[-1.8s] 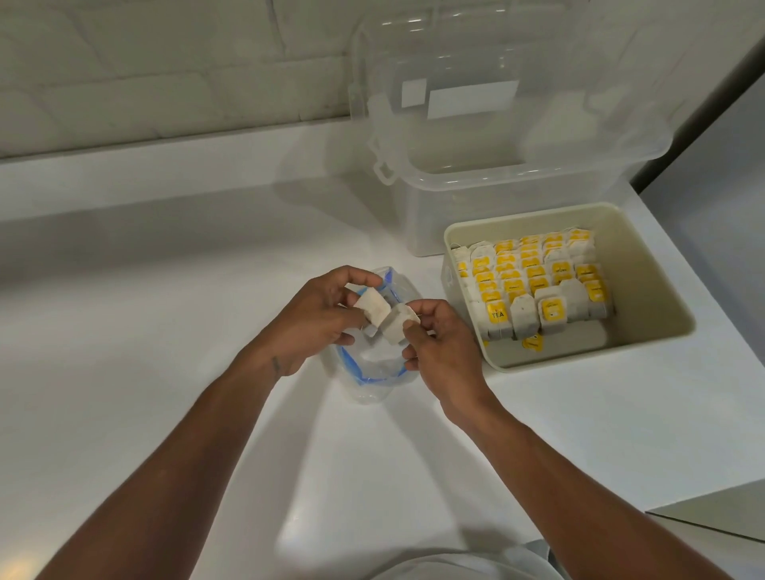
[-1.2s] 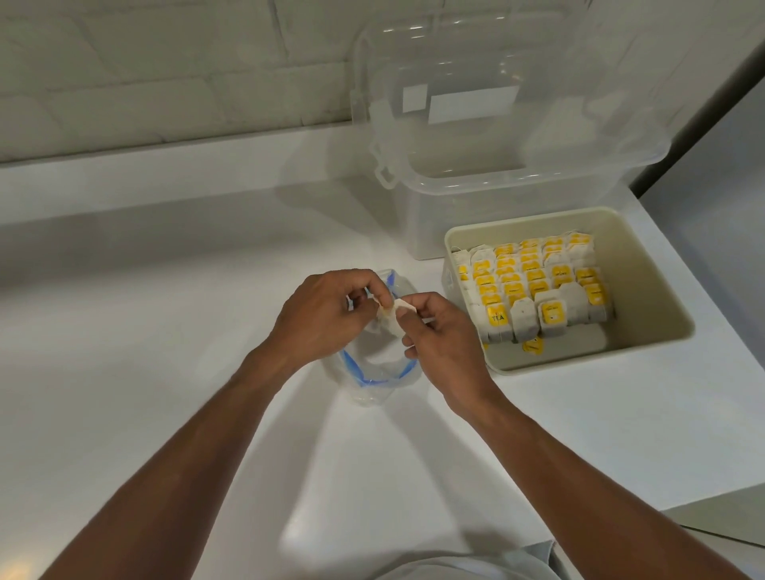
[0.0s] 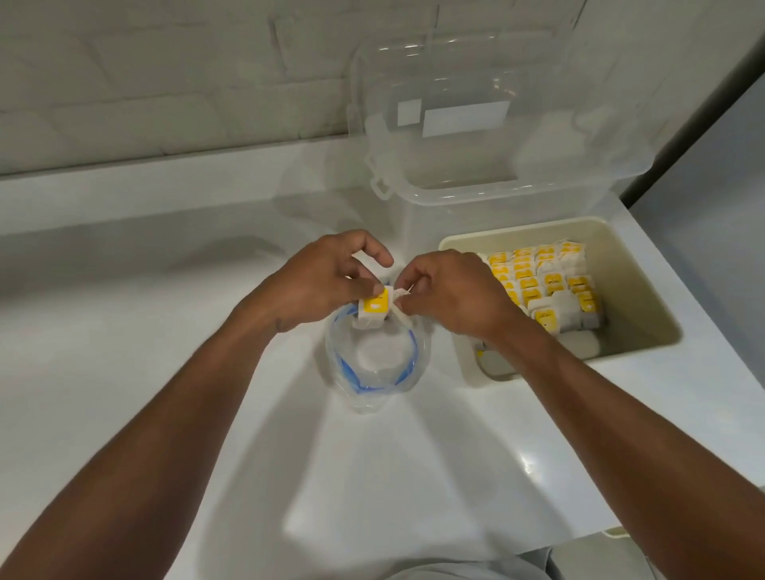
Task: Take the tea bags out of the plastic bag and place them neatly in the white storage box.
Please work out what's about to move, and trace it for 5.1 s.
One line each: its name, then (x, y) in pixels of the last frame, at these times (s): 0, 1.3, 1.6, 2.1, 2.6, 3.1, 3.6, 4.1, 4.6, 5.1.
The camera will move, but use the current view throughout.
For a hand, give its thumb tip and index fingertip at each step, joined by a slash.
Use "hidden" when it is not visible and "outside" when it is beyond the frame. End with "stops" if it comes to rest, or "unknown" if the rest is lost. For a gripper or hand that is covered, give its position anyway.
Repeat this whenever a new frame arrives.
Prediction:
white tea bag with yellow tag: (374, 306) (414, 301) (495, 293) (572, 307) (585, 331) (568, 319) stops
white tea bag: (400, 304) (449, 296) (517, 286) (605, 306) (625, 329) (604, 318) (613, 321) (604, 318) (596, 316) (596, 316)
left hand: (379, 290)/(388, 269) (419, 290)/(417, 290) (499, 282)/(502, 278) (568, 295)/(572, 291) (585, 316)/(583, 311) (576, 304)/(559, 295) (594, 327)/(546, 296) (573, 324)/(535, 285) (551, 317)/(537, 277) (530, 328)/(508, 295)
right hand: (394, 304)/(398, 290) (453, 293)/(454, 285) (521, 282)/(514, 273) (602, 296)/(598, 287) (619, 307)/(623, 302) (601, 270)/(593, 283) (614, 282)/(620, 289) (599, 295)/(586, 294) (596, 308)/(581, 276) (550, 315)/(527, 279)

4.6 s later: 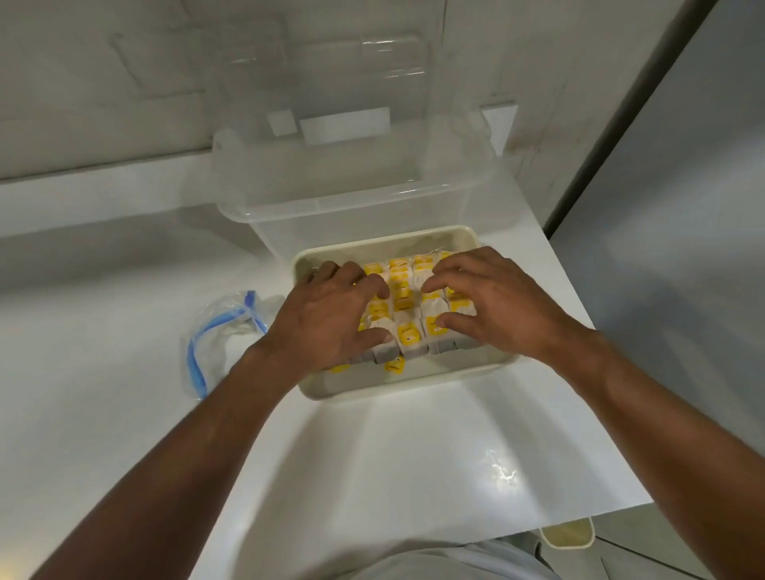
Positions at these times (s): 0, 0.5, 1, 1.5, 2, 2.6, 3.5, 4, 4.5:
white tea bag: hidden hidden hidden hidden hidden hidden (211, 334) (209, 329) (270, 328)
clear plastic bag with blue zip: (226, 342) (226, 342) (226, 342) (220, 360) (235, 382) (225, 383) stops
left hand: (389, 333)/(385, 290) (350, 346)/(343, 311) (238, 366)/(239, 336) (222, 412)/(226, 411) (217, 404)/(221, 388) (214, 356)/(229, 344) (191, 319)/(195, 321) (190, 315)/(210, 292) (253, 320)/(256, 310)
right hand: (438, 323)/(426, 289) (372, 333)/(364, 294) (247, 366)/(250, 325) (222, 396)/(218, 366) (239, 399)/(232, 385) (227, 364)/(228, 331) (211, 335)/(215, 332) (209, 334)/(205, 327) (271, 328)/(280, 322)

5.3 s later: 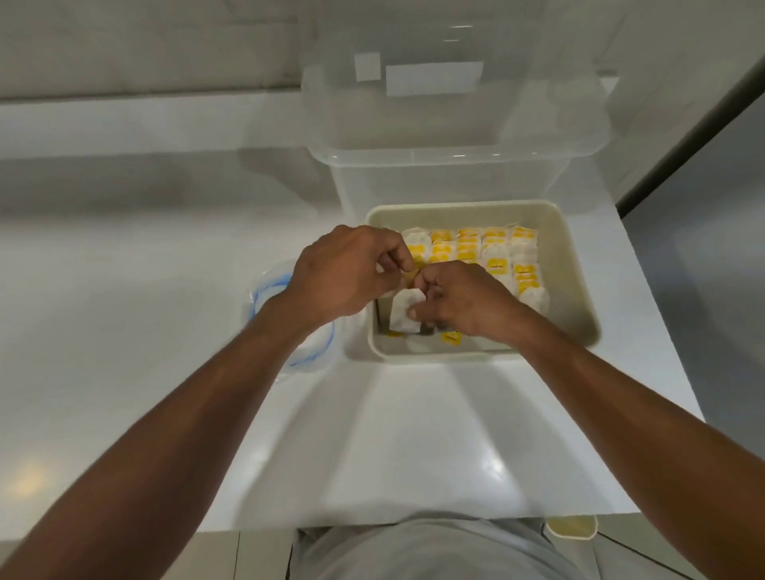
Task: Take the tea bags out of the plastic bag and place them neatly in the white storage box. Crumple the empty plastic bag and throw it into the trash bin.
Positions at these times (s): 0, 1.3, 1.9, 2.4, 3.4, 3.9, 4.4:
clear plastic bag with blue zip: (287, 321) (287, 321) (287, 321) (280, 303) (250, 287) (294, 268) (374, 227)
left hand: (399, 274)/(408, 267) (353, 298)/(347, 279) (270, 301)/(252, 261) (256, 319)/(240, 278) (216, 222)/(248, 268) (305, 281)/(318, 199) (382, 203)/(412, 190)
right hand: (408, 315)/(419, 303) (394, 305)/(413, 291) (298, 292)/(286, 239) (304, 255)/(306, 246) (240, 292)/(252, 282) (330, 165)/(300, 177) (409, 224)/(358, 230)

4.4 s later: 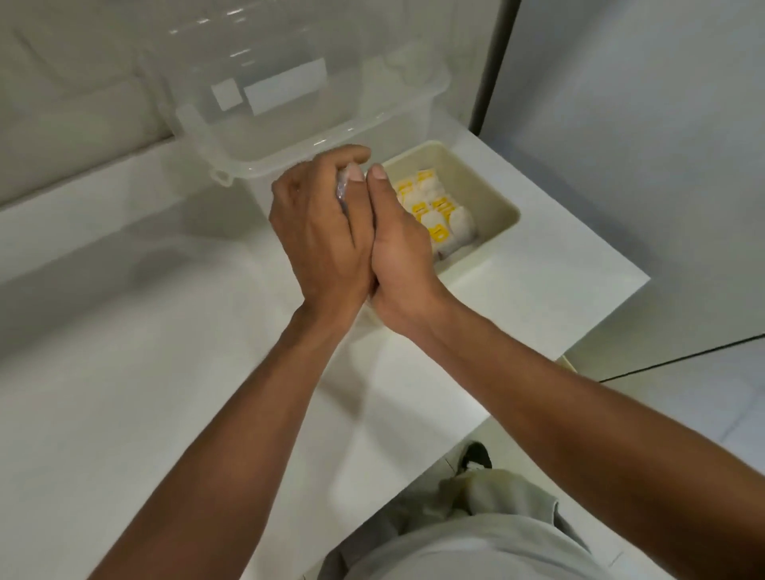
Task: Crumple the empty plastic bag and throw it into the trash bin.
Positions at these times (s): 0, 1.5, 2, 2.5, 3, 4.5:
clear plastic bag with blue zip: (348, 185) (642, 376) (580, 381) (549, 378) stops
left hand: (342, 167)/(357, 151) (656, 370)/(645, 369) (586, 377)/(585, 380) (555, 364)/(552, 355) (557, 362)/(563, 353) (688, 352)/(676, 337)
right hand: (368, 176)/(331, 200) (642, 378)/(628, 373) (592, 377)/(589, 376) (568, 361)/(569, 359) (572, 375)/(571, 369) (691, 354)/(678, 344)

